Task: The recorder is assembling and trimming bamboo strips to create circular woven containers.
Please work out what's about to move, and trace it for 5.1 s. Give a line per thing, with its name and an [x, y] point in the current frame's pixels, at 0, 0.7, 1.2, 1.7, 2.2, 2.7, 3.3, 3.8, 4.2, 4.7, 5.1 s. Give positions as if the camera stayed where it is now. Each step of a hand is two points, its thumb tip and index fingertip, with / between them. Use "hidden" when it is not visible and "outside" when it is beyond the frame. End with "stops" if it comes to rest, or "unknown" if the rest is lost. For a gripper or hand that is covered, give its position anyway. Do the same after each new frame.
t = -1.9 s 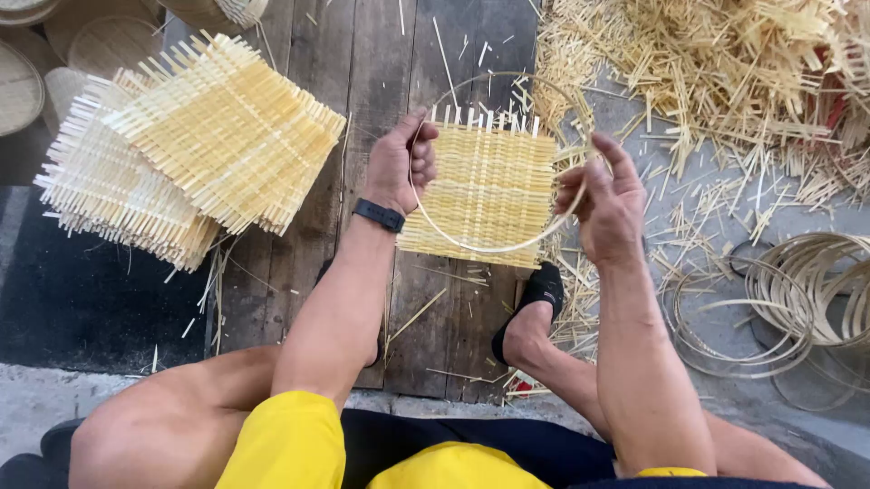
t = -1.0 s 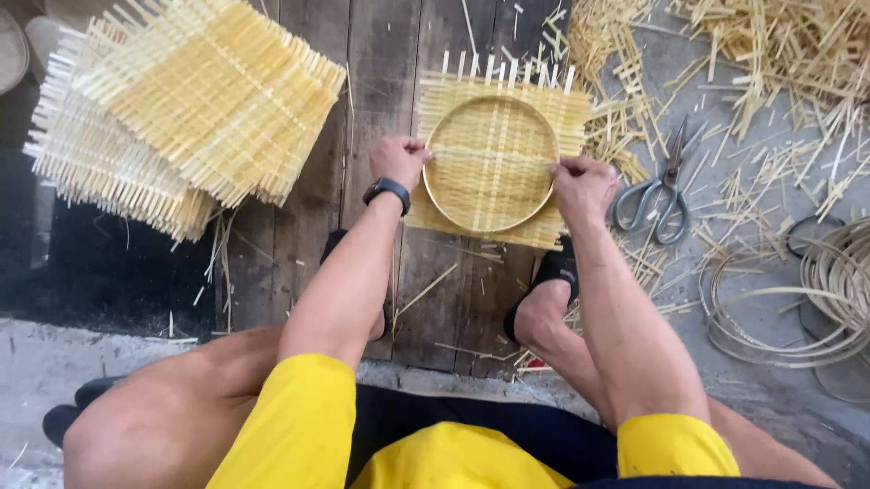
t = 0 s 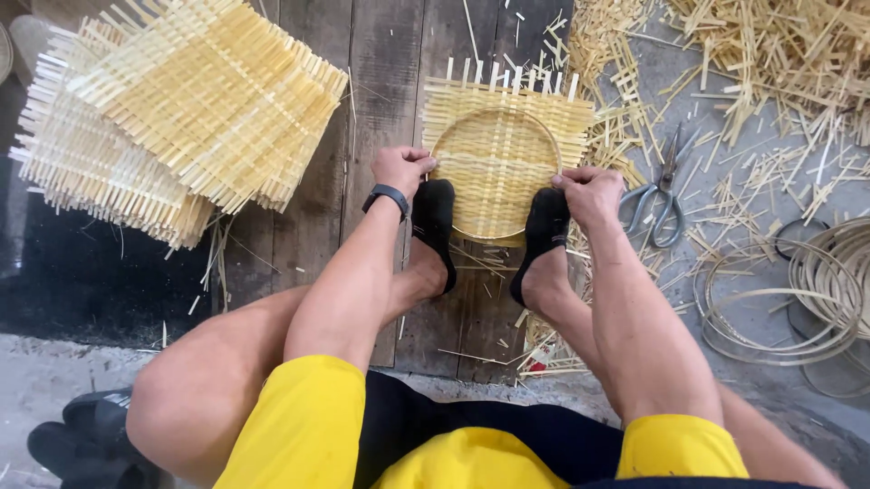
thin bamboo hoop: [496, 174] [500, 159] [486, 179] [523, 136] [473, 172] [480, 165] [492, 183] [484, 190] [480, 192] [482, 197] [477, 189]
woven bamboo mat: [500, 160] [511, 139] [489, 165] [543, 126] [490, 165] [499, 156] [504, 174] [498, 185] [492, 186] [489, 188] [485, 177]
round wooden mold: hidden hidden hidden hidden [473, 172] [482, 162] [493, 183] [485, 193] [481, 194] [484, 196] [478, 192]
large metal scissors: [662, 192] [662, 192] [662, 192] [662, 192] [626, 192] [621, 221] [553, 187] [554, 189] [546, 186] [548, 190] [540, 184]
left hand: [431, 160]/[426, 155] [488, 99]/[498, 101] [490, 96]/[479, 117] [508, 150]/[513, 130] [488, 228]/[488, 141] [500, 194]/[467, 122] [502, 212]/[497, 140] [479, 227]/[507, 159] [466, 227]/[514, 168] [475, 223]/[503, 163] [508, 214]/[486, 162]
right hand: [557, 177]/[565, 171] [459, 218]/[461, 161] [516, 114]/[510, 130] [742, 189]/[743, 215] [601, 227]/[637, 221] [589, 237]/[599, 242] [561, 195]/[591, 183] [571, 198]/[587, 192] [559, 200]/[578, 192] [553, 202]/[580, 188] [542, 194]/[574, 182]

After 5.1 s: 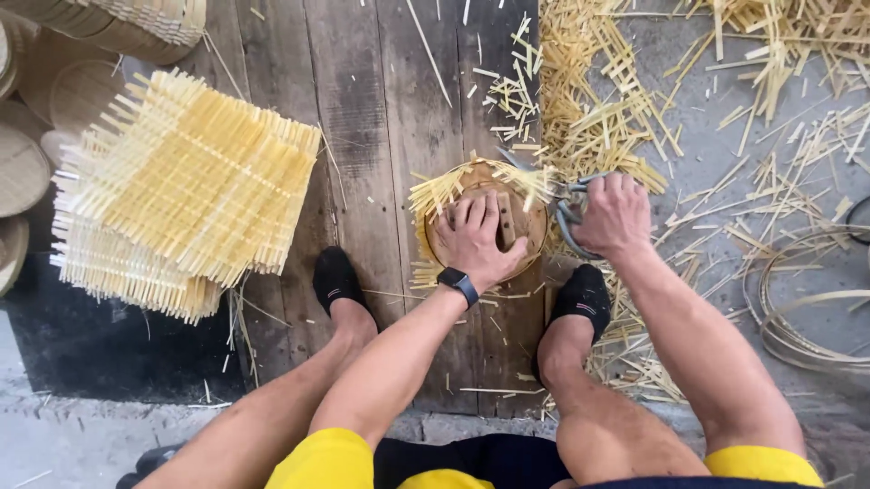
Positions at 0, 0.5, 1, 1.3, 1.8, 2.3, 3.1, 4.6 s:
left hand: [524, 243]/[492, 192] [517, 252]/[493, 194] [505, 269]/[512, 212] [498, 276]/[518, 218] [513, 257]/[495, 199] [495, 263]/[505, 199] [519, 248]/[515, 218] [470, 291]/[498, 279]
right hand: [566, 208]/[604, 187] [568, 226]/[604, 207] [595, 211]/[617, 196] [568, 209]/[594, 189] [586, 208]/[614, 192] [604, 208]/[620, 200] [572, 213]/[596, 183] [573, 221]/[612, 198]

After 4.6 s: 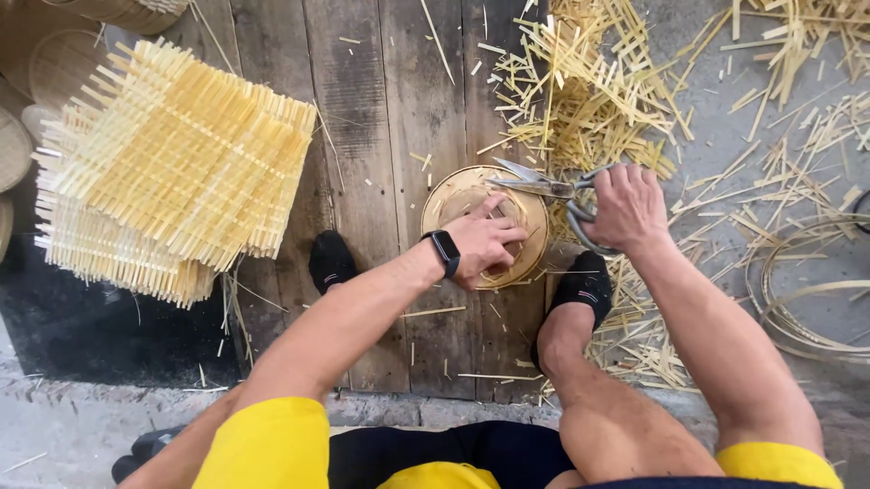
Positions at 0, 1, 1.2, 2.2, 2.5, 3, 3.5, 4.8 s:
thin bamboo hoop: [485, 227] [500, 228] [499, 237] [502, 203] [512, 187] [515, 185] [472, 229] hidden
woven bamboo mat: [485, 227] [500, 228] [499, 237] [502, 203] [510, 184] [512, 181] [472, 229] hidden
round wooden mold: [487, 227] [498, 231] [497, 239] [500, 204] [527, 208] [531, 207] [593, 234] [476, 215]
large metal scissors: [563, 192] [675, 162] stops
left hand: [470, 282]/[498, 270] [495, 168]/[494, 167] [484, 167]/[473, 152] [461, 235]/[465, 233] [475, 227]/[461, 212] [467, 193]/[481, 177] [427, 249]/[433, 250] [276, 209]/[223, 167]
right hand: [576, 211]/[617, 189] [547, 216]/[554, 216] [548, 233]/[557, 230] [544, 234]/[540, 239] [535, 237]/[573, 191] [524, 236]/[568, 198] [622, 264]/[614, 224] [538, 232]/[525, 233]

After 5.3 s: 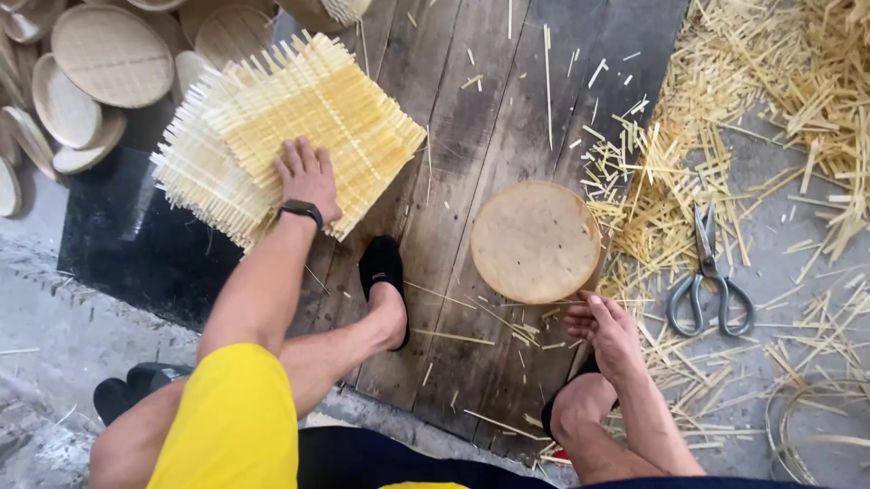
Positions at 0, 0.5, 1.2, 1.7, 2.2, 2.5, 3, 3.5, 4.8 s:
woven bamboo mat: [317, 130] [331, 124] [558, 205] [557, 239] [570, 238] [589, 235] stops
thin bamboo hoop: [822, 435] [822, 435] [822, 435] [822, 435] outside outside outside outside [673, 268]
left hand: [337, 211]/[319, 146] [338, 218]/[314, 135] [497, 266]/[528, 259] [491, 232]/[487, 222] [503, 232]/[499, 223] [512, 223]/[490, 196] [688, 249]/[718, 238] [676, 255]/[709, 316] [557, 153]/[581, 154]
right hand: [596, 299]/[581, 295] [599, 302]/[584, 297] [675, 262]/[634, 257] [608, 264]/[613, 261] [853, 426]/outside [860, 475]/[868, 485] outside [730, 341]/[742, 324] [762, 285]/[752, 272]

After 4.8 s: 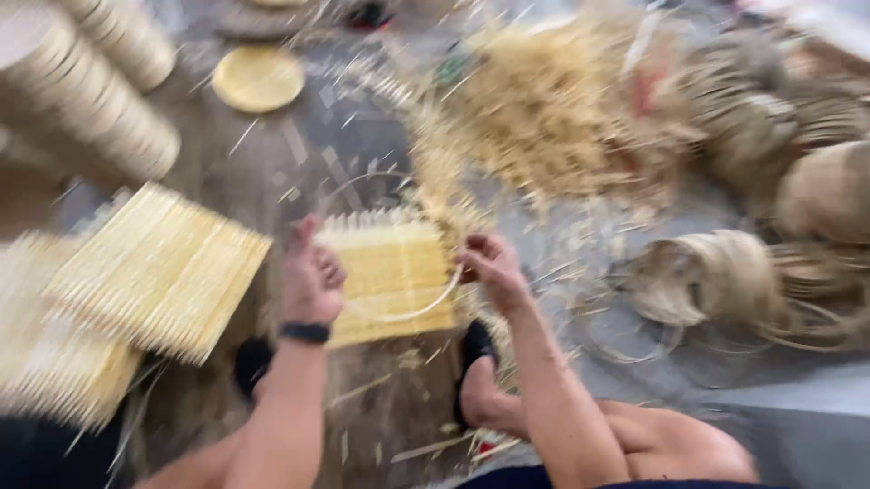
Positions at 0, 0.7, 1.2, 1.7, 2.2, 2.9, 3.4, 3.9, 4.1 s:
woven bamboo mat: [383, 276] [383, 276] [383, 276] [383, 276] [383, 276] [362, 276] [365, 299] [370, 307] [359, 313]
thin bamboo hoop: [385, 247] [368, 291] [364, 290] [363, 298] [356, 290] [348, 272] [358, 293] [363, 311] [353, 312]
left hand: [296, 224]/[317, 221] [327, 305]/[322, 305] [326, 313]/[319, 302] [322, 306]/[312, 307] [315, 298]/[305, 297] [344, 248]/[353, 250] [336, 252]/[342, 250] [370, 357]/[381, 340] [354, 363]/[349, 346]
right hand: [464, 247]/[459, 244] [427, 272]/[427, 266] [416, 264]/[419, 262] [414, 267]/[419, 265] [407, 275]/[412, 263] [371, 263]/[351, 239] [395, 225]/[389, 226] [508, 304]/[512, 297] [486, 312]/[491, 300]

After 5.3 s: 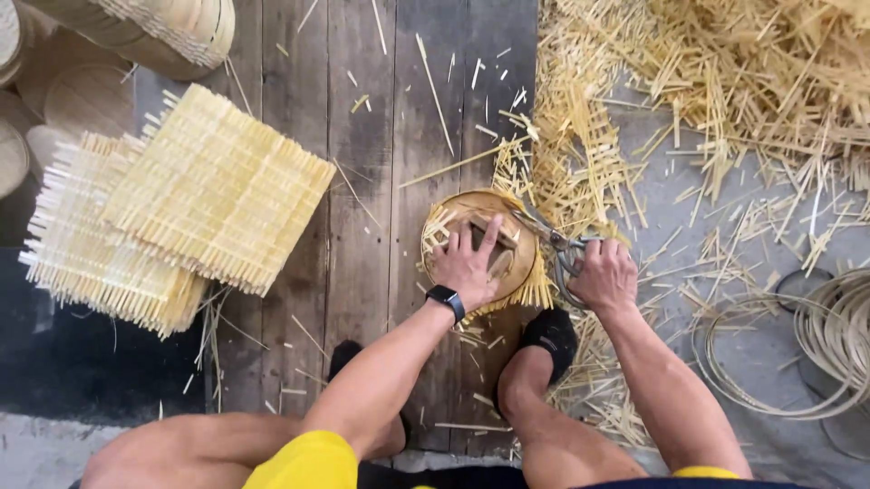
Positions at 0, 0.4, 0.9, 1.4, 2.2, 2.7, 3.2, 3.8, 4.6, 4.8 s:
left hand: [494, 281]/[497, 213] [485, 283]/[501, 215] [478, 286]/[496, 212] [463, 281]/[510, 218] [495, 277]/[468, 205] [484, 293]/[495, 214] [506, 280]/[492, 209] [478, 301]/[508, 241] [505, 287]/[504, 222] [504, 300]/[517, 239]
right hand: [576, 263]/[592, 249] [586, 250]/[600, 242] [558, 262]/[593, 243] [560, 248]/[595, 233] [560, 255]/[598, 244] [574, 258]/[593, 235] [558, 245]/[592, 240] [572, 260]/[593, 253] [584, 262]/[596, 252] [565, 260]/[590, 236]

